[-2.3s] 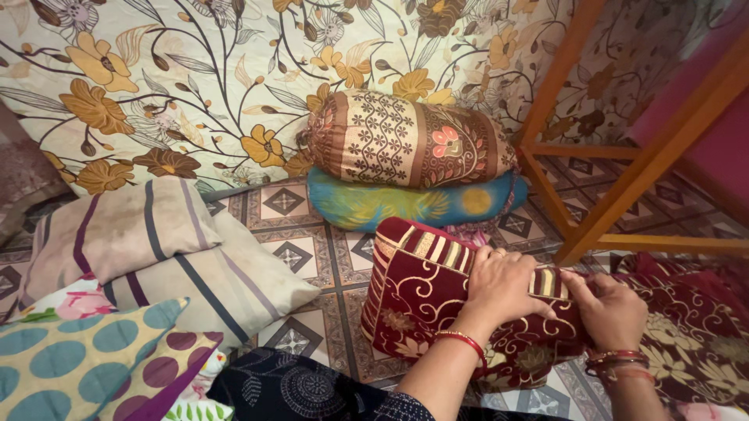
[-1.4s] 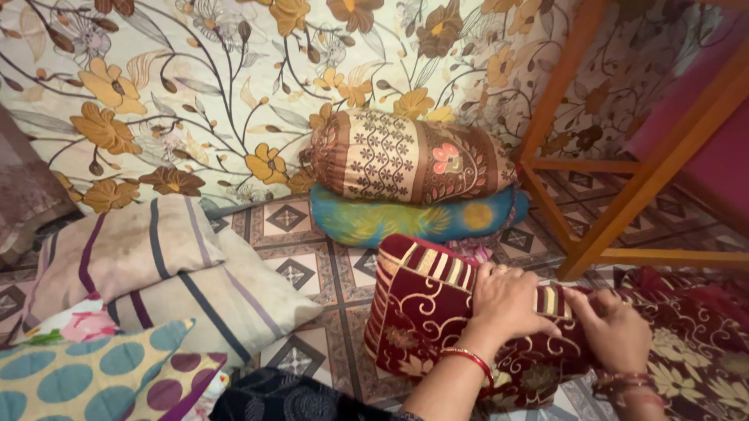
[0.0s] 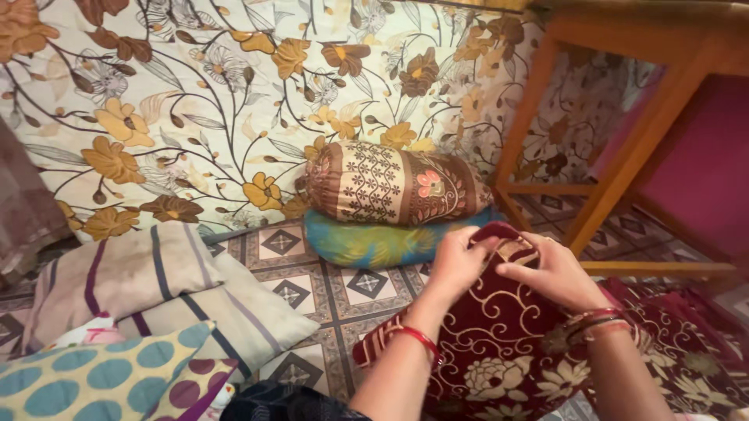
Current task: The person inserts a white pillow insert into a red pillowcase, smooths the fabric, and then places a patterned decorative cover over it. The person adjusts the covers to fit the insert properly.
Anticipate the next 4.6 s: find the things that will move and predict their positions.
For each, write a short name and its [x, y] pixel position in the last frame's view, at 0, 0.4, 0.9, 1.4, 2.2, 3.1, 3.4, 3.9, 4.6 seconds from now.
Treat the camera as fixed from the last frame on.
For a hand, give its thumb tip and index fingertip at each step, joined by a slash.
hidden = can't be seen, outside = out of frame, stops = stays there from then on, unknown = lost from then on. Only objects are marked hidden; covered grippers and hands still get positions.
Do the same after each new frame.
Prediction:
maroon and gold floral cushion with white insert: [497, 333] [510, 347] [504, 355] [482, 332] [494, 321] [507, 337] [503, 329] [484, 323] [484, 360]
left hand: [493, 238]/[493, 237] [502, 246]/[503, 252] [492, 262]/[486, 266] [466, 237]/[458, 247] [495, 220]/[492, 222] [532, 278]/[521, 226] [520, 303]/[521, 279] [493, 261]/[490, 263] [471, 382]/[470, 362]
right hand: [502, 265]/[504, 248] [543, 258]/[535, 281] [518, 275]/[506, 279] [496, 293]/[491, 280] [516, 293]/[526, 292] [543, 297]/[552, 302] [537, 309]/[546, 292] [535, 277]/[543, 280] [530, 353]/[526, 357]

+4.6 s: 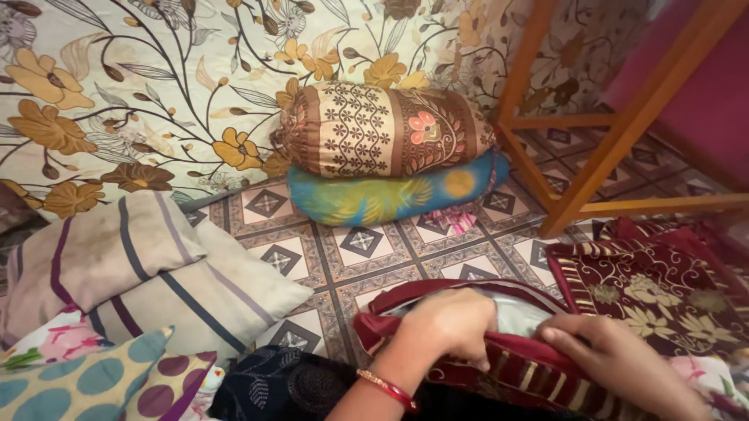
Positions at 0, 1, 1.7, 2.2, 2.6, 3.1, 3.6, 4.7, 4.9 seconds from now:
maroon and gold floral cushion with white insert: [491, 345] [489, 364] [497, 365] [492, 367] [506, 383] [504, 382] [489, 376] [496, 377] [495, 382]
left hand: [476, 372]/[476, 349] [475, 406]/[473, 389] [497, 408]/[494, 384] [538, 366]/[530, 350] [515, 364]/[507, 337] [555, 350]/[559, 347] [549, 376]/[552, 374] [460, 357]/[463, 351] [470, 373]/[477, 365]
right hand: [543, 337]/[538, 338] [571, 407]/[568, 396] [576, 393]/[576, 391] [545, 340]/[548, 335] [532, 351]/[539, 348] [603, 388]/[605, 374] [591, 361]/[595, 354] [471, 385]/[478, 369] [491, 373]/[499, 356]

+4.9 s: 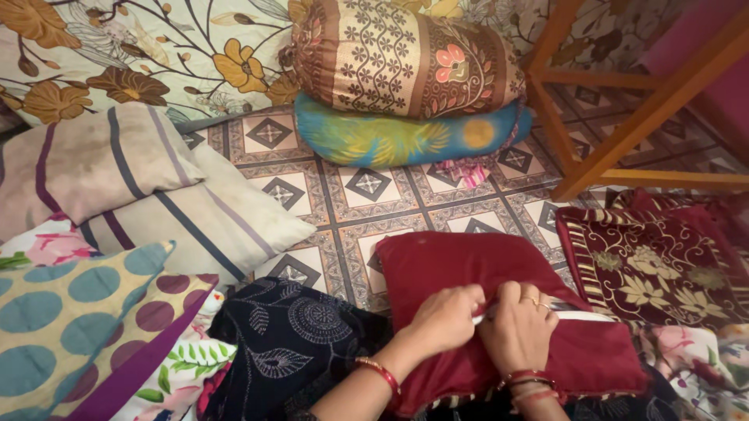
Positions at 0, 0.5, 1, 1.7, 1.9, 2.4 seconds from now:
maroon and gold floral cushion with white insert: [494, 322] [490, 321] [487, 319] [504, 271] [507, 246] [439, 240]
left hand: [471, 312]/[478, 305] [532, 375]/[522, 308] [529, 346]/[521, 306] [537, 283]/[530, 259] [525, 240]/[524, 220] [394, 237]/[374, 202]
right hand: [490, 313]/[501, 297] [527, 308]/[528, 287] [539, 333]/[530, 311] [623, 251]/[622, 245] [632, 169]/[617, 183] [446, 215]/[452, 188]

